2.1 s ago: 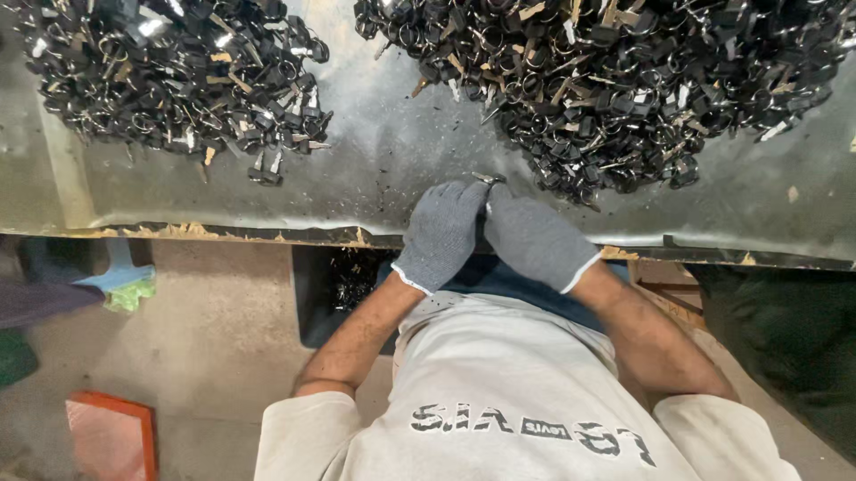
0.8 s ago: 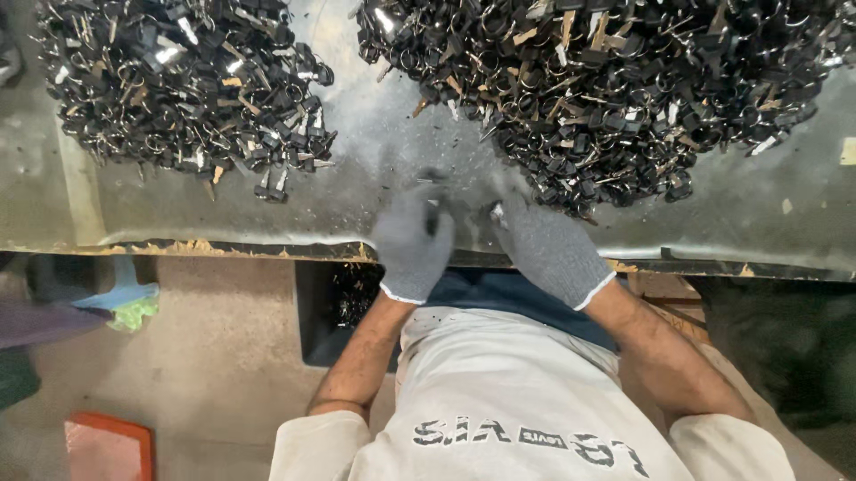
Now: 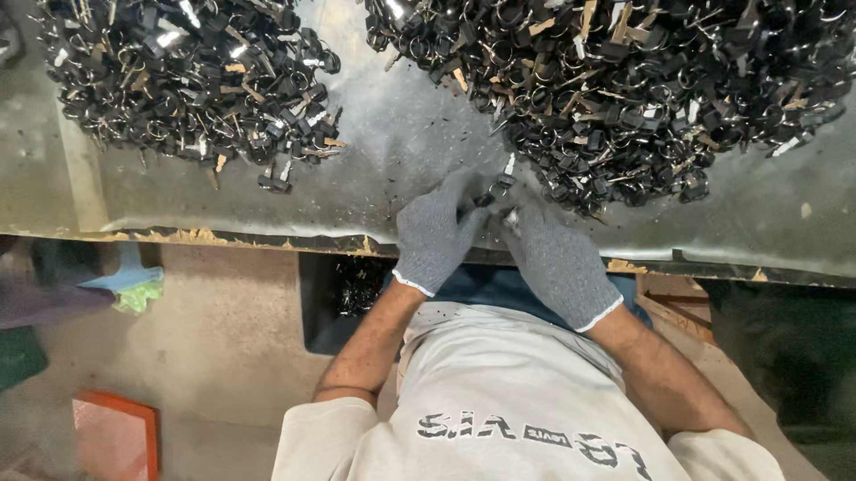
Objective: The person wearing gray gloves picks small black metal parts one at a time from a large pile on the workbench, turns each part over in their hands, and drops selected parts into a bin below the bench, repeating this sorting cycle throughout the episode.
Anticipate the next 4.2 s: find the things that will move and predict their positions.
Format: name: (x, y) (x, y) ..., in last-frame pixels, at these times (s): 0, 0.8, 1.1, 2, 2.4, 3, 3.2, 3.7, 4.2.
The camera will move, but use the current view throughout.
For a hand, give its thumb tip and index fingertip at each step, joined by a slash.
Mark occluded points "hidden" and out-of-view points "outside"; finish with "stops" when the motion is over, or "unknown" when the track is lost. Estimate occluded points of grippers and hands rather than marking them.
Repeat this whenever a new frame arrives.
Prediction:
left hand: (481, 210)/(474, 176) (481, 211)/(478, 182) (479, 212)/(488, 195) (488, 223)/(477, 223) (488, 225)/(477, 224) (492, 220)/(481, 221) (489, 224)/(477, 222) (483, 211)/(498, 190) (483, 209)/(481, 193)
right hand: (505, 230)/(521, 190) (507, 226)/(520, 191) (502, 215)/(514, 190) (513, 233)/(525, 198) (516, 218)/(528, 190) (523, 217)/(533, 204) (509, 226)/(518, 190) (512, 244)/(522, 192) (511, 227)/(526, 205)

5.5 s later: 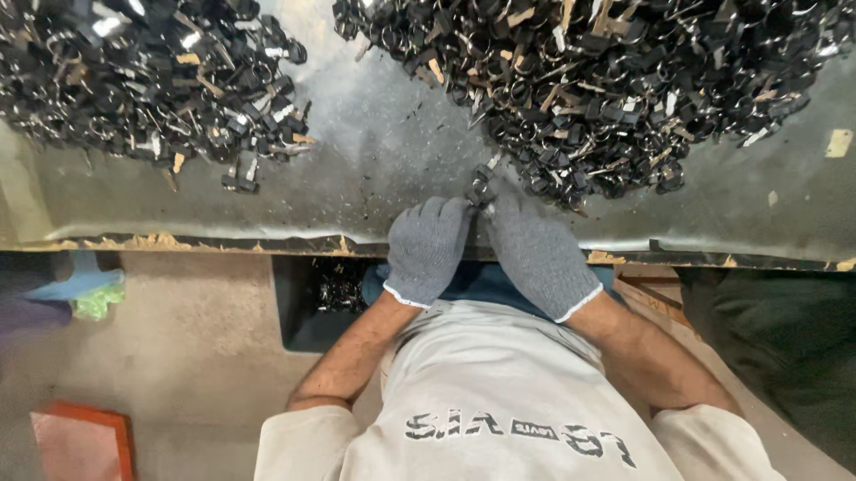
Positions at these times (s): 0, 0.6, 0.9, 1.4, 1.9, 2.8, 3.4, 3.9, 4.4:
black-headed keys on a ring: (480, 188) (472, 202) (471, 199) (407, 166) hidden hidden hidden hidden hidden
left hand: (466, 217)/(461, 204) (461, 223)/(455, 217) (460, 226)/(455, 219) (426, 152)/(414, 138) (472, 201)/(473, 175) (462, 208)/(467, 189) (462, 207)/(457, 183) (464, 226)/(455, 225) (467, 198)/(471, 182)
right hand: (496, 225)/(507, 183) (486, 225)/(495, 217) (468, 239)/(480, 221) (475, 213)/(490, 193) (492, 220)/(509, 206) (489, 202)/(505, 197) (479, 206)/(496, 187) (479, 230)/(475, 195) (495, 226)/(506, 217)

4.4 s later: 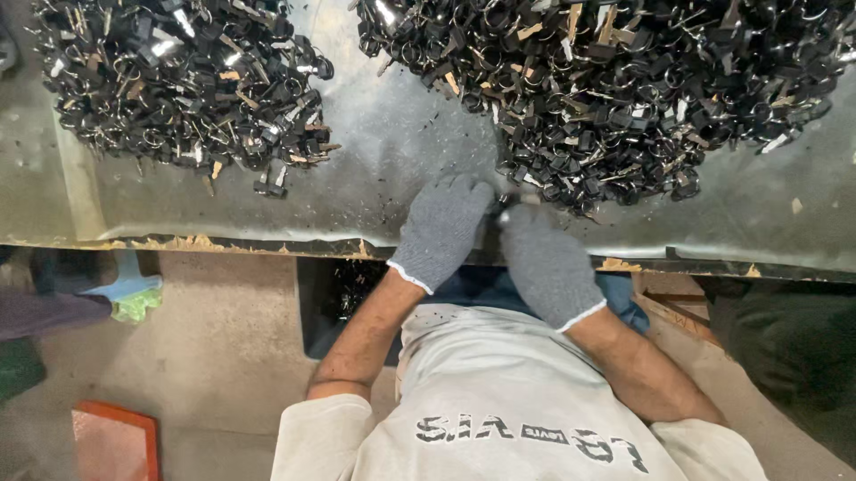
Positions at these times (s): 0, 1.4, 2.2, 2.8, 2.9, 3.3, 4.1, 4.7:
black-headed keys on a ring: (503, 203) (499, 193) (485, 197) (496, 199) (495, 194) (499, 199) (485, 186) (486, 201)
left hand: (483, 207)/(488, 191) (480, 216)/(467, 178) (479, 221)/(475, 203) (480, 223)/(481, 187) (478, 219)/(481, 178) (480, 226)/(484, 209) (468, 226)/(481, 199) (473, 214)/(474, 191)
right hand: (511, 235)/(523, 226) (508, 221)/(519, 208) (498, 232)/(508, 193) (512, 227)/(525, 220) (509, 239)/(524, 204) (502, 226)/(516, 215) (494, 235)/(503, 223) (513, 239)/(524, 230)

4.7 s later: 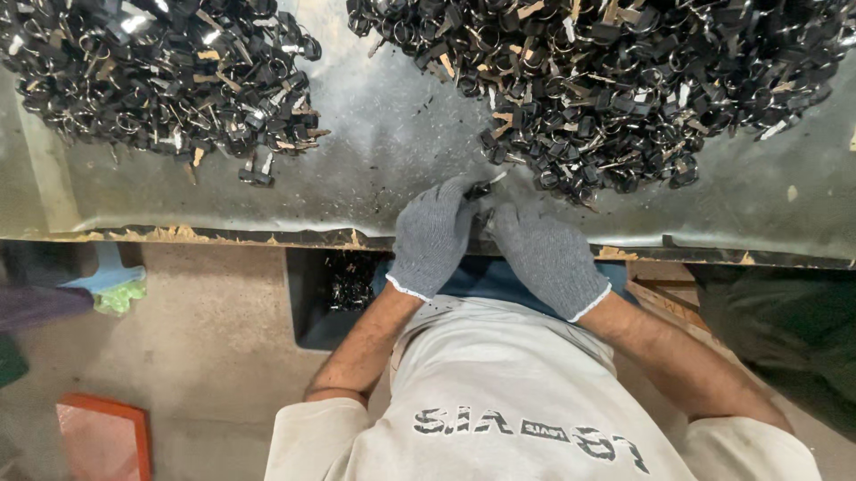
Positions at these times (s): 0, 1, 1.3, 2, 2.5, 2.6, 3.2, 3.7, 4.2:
black-headed keys on a ring: (480, 188) (486, 193) (458, 182) (313, 133) stops
left hand: (467, 202)/(468, 179) (471, 219)/(474, 198) (452, 193)/(448, 178) (479, 199)/(475, 180) (471, 201)/(468, 186) (470, 204)/(469, 191) (470, 201)/(474, 187) (466, 206)/(475, 170) (472, 207)/(464, 206)
right hand: (507, 227)/(518, 218) (487, 227)/(490, 175) (496, 219)/(507, 177) (500, 227)/(517, 178) (489, 215)/(502, 176) (506, 203)/(518, 181) (499, 207)/(510, 173) (495, 215)/(507, 201) (504, 224)/(515, 184)

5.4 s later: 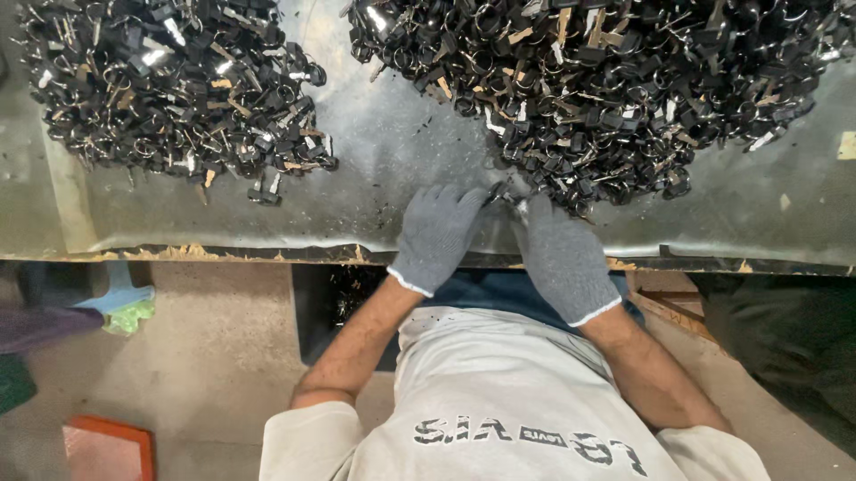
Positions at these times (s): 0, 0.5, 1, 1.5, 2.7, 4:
black-headed keys on a ring: (500, 192) (493, 195) (486, 193) (488, 188) (482, 205) (417, 171)
left hand: (487, 211)/(482, 192) (471, 222)/(473, 204) (480, 213)/(473, 203) (477, 219)/(478, 204) (480, 233)/(472, 231) (438, 198)/(433, 198)
right hand: (516, 227)/(536, 217) (503, 217)/(517, 217) (504, 217)/(521, 208) (497, 226)/(501, 178) (505, 232)/(519, 224) (494, 234)/(508, 196)

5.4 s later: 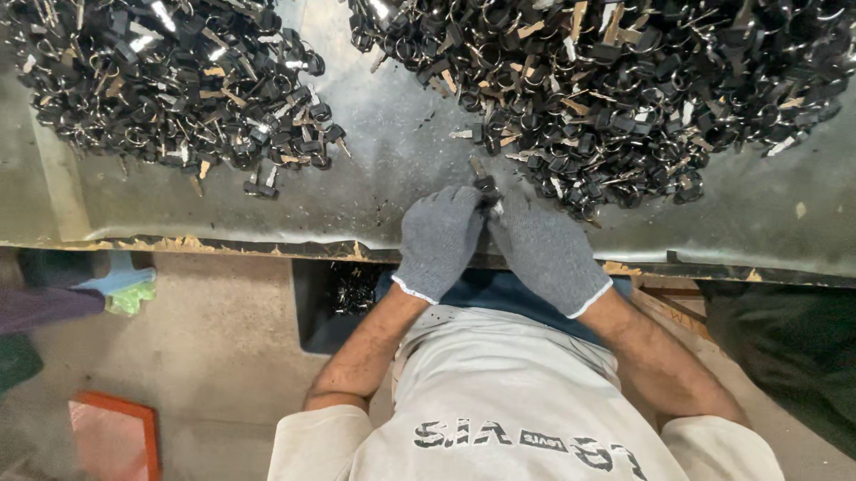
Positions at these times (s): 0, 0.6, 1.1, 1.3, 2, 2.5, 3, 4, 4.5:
black-headed keys on a ring: (486, 187) (491, 189) (498, 190) (490, 181) (502, 206) (490, 201) (504, 191) (498, 184) (322, 159)
left hand: (479, 215)/(479, 197) (483, 212)/(476, 191) (483, 219)/(485, 199) (475, 222)/(478, 190) (474, 223)/(474, 212) (479, 231)/(490, 203) (503, 201)/(505, 183) (475, 205)/(473, 194) (475, 188)/(475, 155)
right hand: (492, 226)/(500, 176) (504, 225)/(520, 186) (508, 217)/(519, 192) (505, 225)/(520, 217) (511, 236)/(526, 208) (502, 240)/(509, 222) (486, 254)/(500, 233) (502, 219)/(513, 205) (508, 226)/(527, 194)

